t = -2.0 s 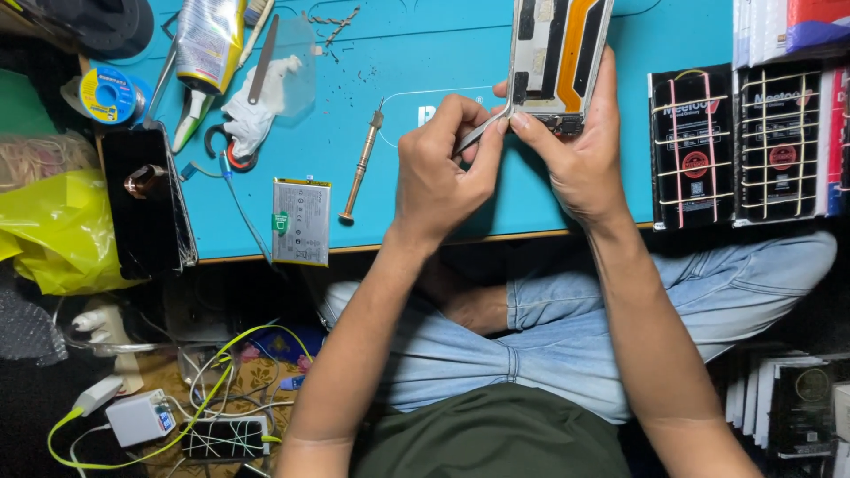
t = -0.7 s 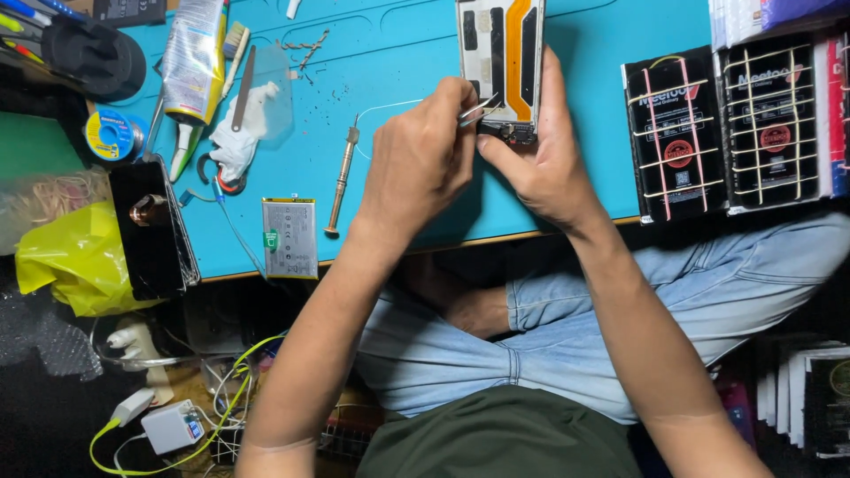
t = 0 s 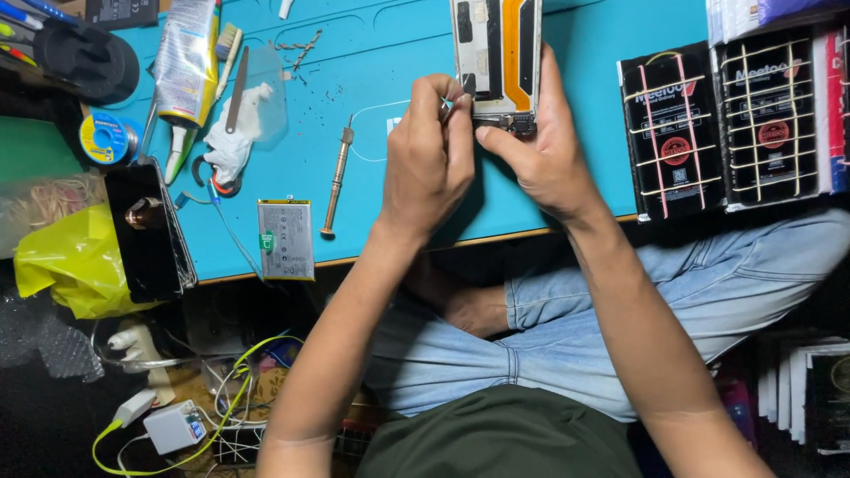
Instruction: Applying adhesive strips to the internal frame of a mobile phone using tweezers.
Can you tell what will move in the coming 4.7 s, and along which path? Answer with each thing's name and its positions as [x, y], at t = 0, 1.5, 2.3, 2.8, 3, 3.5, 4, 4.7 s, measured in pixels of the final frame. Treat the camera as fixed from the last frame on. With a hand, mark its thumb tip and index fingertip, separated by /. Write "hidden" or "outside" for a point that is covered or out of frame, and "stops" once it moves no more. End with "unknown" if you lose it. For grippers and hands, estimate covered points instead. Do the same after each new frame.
opened phone frame: [498, 61] [499, 63] [521, 74] [514, 75] [506, 78] [509, 74] [511, 69] [517, 68]
metal tweezers: [452, 101] [455, 89] [454, 114] [479, 99] [473, 87] [208, 52] [270, 97] [303, 72]
small black adhesive pad: [467, 84] [467, 83] [485, 104] [485, 107] [481, 109] [394, 100] [312, 91] [325, 76]
left hand: [460, 112]/[460, 97] [457, 103]/[457, 90] [482, 133]/[478, 112] [475, 117]/[473, 104] [465, 105]/[461, 96] [259, 29]/[248, 30] [282, 92]/[293, 94] [313, 82]/[322, 70]
right hand: [489, 138]/[508, 31] [518, 101]/[493, 34] [573, 78]/[509, 50] [561, 79]/[505, 41] [555, 78]/[499, 48] [553, 82]/[473, 72] [557, 76]/[476, 65] [562, 78]/[479, 63]

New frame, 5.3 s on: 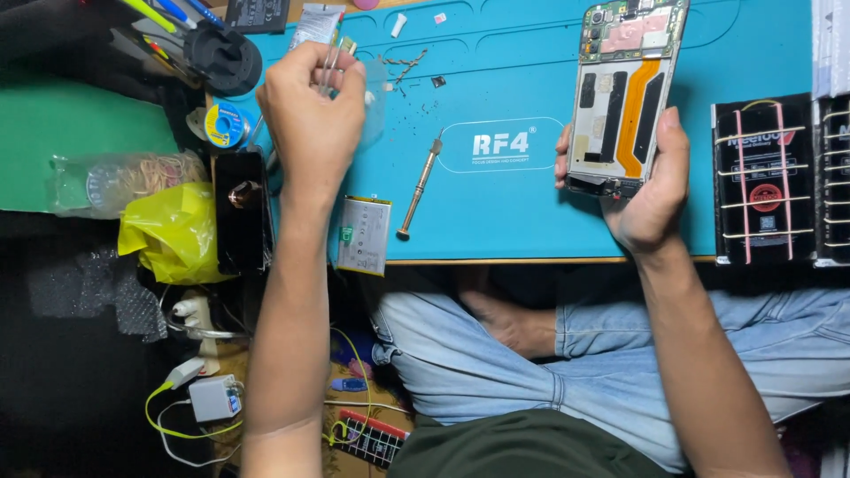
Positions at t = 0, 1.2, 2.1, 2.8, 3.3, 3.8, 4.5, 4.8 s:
opened phone frame: [622, 100] [615, 101] [598, 98] [605, 100] [610, 101] [612, 102] [619, 99] [620, 99]
metal tweezers: [331, 69] [318, 151] [201, 176] [200, 328] [218, 186] [361, 95] [379, 68] [421, 86]
crumpled white tissue: hidden [319, 118] [237, 153] [222, 299] hidden hidden hidden hidden
left hand: [357, 71]/[354, 74] [320, 153]/[309, 135] [220, 172]/[228, 154] [216, 314]/[194, 310] [233, 177]/[230, 184] [376, 109]/[358, 75] [376, 77]/[378, 62] [395, 109]/[403, 95]
right hand: [672, 113]/[584, 90] [659, 115]/[578, 80] [635, 115]/[571, 72] unknown

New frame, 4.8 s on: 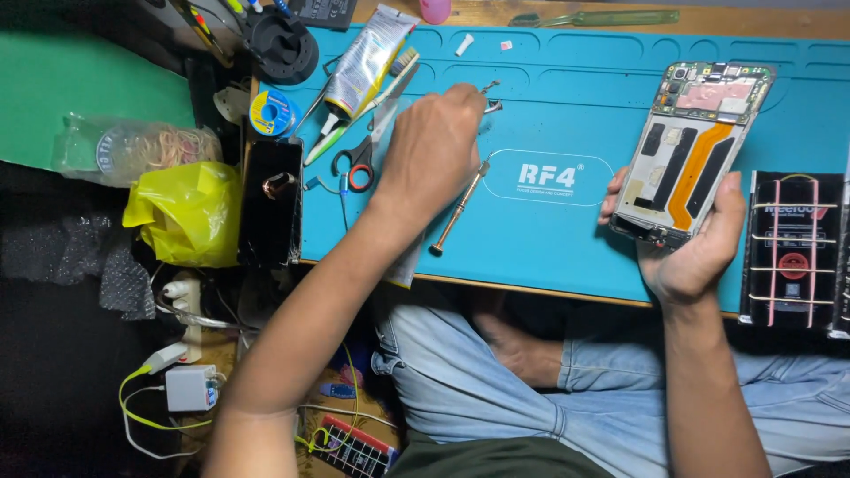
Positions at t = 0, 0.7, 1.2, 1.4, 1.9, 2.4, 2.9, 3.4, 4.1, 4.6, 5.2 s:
metal tweezers: [489, 108] [467, 100] [492, 114] [479, 109] [426, 96] [441, 72] [480, 35] [429, 119] [530, 157] [618, 168] outside
left hand: [459, 125]/[470, 113] [436, 125]/[462, 91] [463, 135]/[490, 112] [451, 127]/[478, 100] [426, 103]/[430, 96] [443, 105]/[442, 108] [491, 48]/[489, 55] [417, 132]/[420, 92] [528, 168]/[549, 149] [618, 175]/[640, 155] outside
right hand: [733, 173]/[659, 125] [730, 177]/[653, 131] [731, 174]/[654, 129] [729, 175]/[653, 128] [731, 177]/[655, 126] [733, 179]/[654, 130] [738, 182]/[656, 136] [738, 180]/[654, 137] [755, 172]/[657, 151] [741, 168]/[654, 145] [720, 176]/[644, 134]

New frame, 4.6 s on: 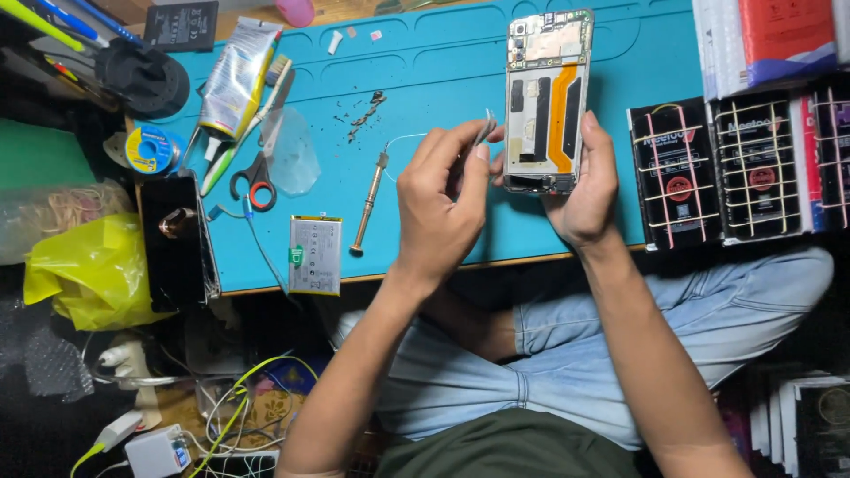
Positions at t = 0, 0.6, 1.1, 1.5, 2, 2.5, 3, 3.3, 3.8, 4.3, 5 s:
opened phone frame: [547, 104] [537, 109] [535, 113] [520, 130] [525, 127] stops
metal tweezers: [478, 138] [598, 437] [452, 154] [456, 167] [463, 170] stops
left hand: [480, 145]/[494, 121] [599, 452]/[670, 457] [471, 136]/[473, 139] [480, 149]/[475, 151] [485, 155]/[475, 161] stops
right hand: [597, 111]/[522, 106] [578, 123]/[509, 98] [568, 123]/[533, 86] [509, 145]/[514, 100] [498, 145]/[516, 101] [499, 145]/[518, 106] [497, 144]/[515, 104] [495, 144]/[512, 107] [493, 143]/[502, 122] [500, 139]/[507, 117] [495, 145]/[498, 127]

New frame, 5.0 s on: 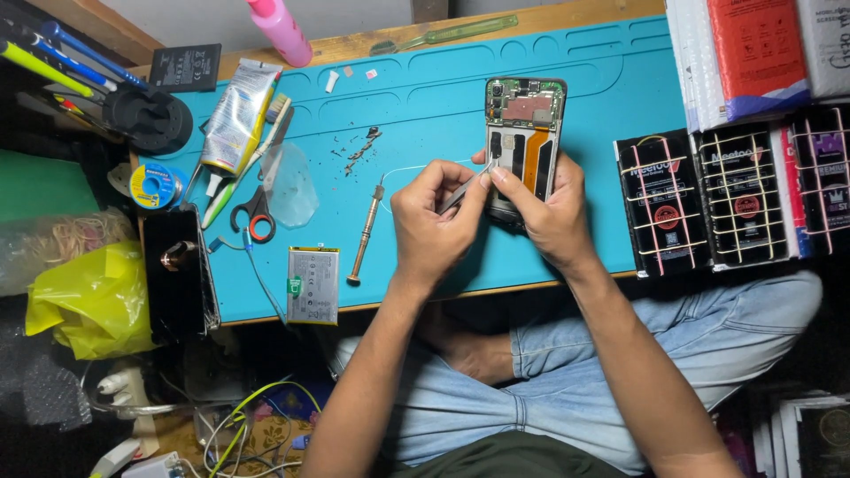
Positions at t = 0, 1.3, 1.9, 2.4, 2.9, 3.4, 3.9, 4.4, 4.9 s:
opened phone frame: [522, 151] [533, 153] [526, 162] [531, 161] [530, 157] [536, 156] [534, 160] [541, 158] [528, 158]
metal tweezers: [461, 190] [477, 191] [469, 191] [469, 192] [472, 190] [467, 193] [467, 192] [441, 179] [480, 165]
left hand: [482, 180]/[476, 189] [497, 181]/[491, 190] [494, 179]/[488, 185] [492, 181]/[486, 188] [491, 178]/[484, 190] [490, 180]/[482, 192] [489, 180]/[481, 189] [453, 169]/[457, 176] [506, 164]/[503, 156]
right hand: [489, 171]/[493, 154] [579, 133]/[513, 125] [556, 152]/[524, 120] [573, 149]/[506, 139] [570, 148]/[499, 150] [587, 138]/[514, 133] [579, 146]/[511, 132] [592, 141]/[519, 130] [575, 149]/[523, 126]

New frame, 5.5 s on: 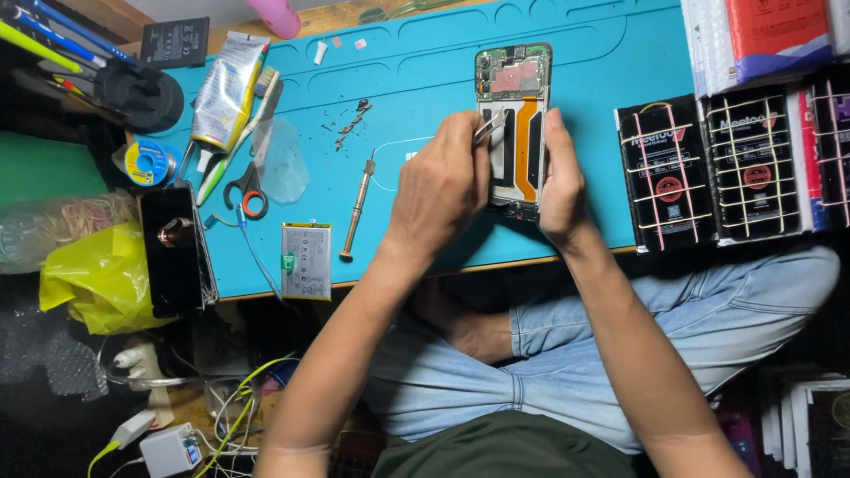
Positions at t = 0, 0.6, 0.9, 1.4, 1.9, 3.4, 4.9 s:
metal tweezers: [486, 127] [469, 137] [441, 139] [457, 126] [477, 123] [323, 130] [476, 135]
left hand: [478, 139]/[483, 128] [478, 138]/[483, 127] [441, 131]/[467, 125] [491, 143]/[481, 136] [483, 123]/[481, 119] [328, 134]/[333, 108] [483, 143]/[483, 129]
right hand: [557, 119]/[510, 124] [551, 122]/[516, 110] [572, 112]/[495, 117] [559, 120]/[506, 115] [561, 117]/[510, 107] [566, 115]/[499, 87] [555, 124]/[514, 102]

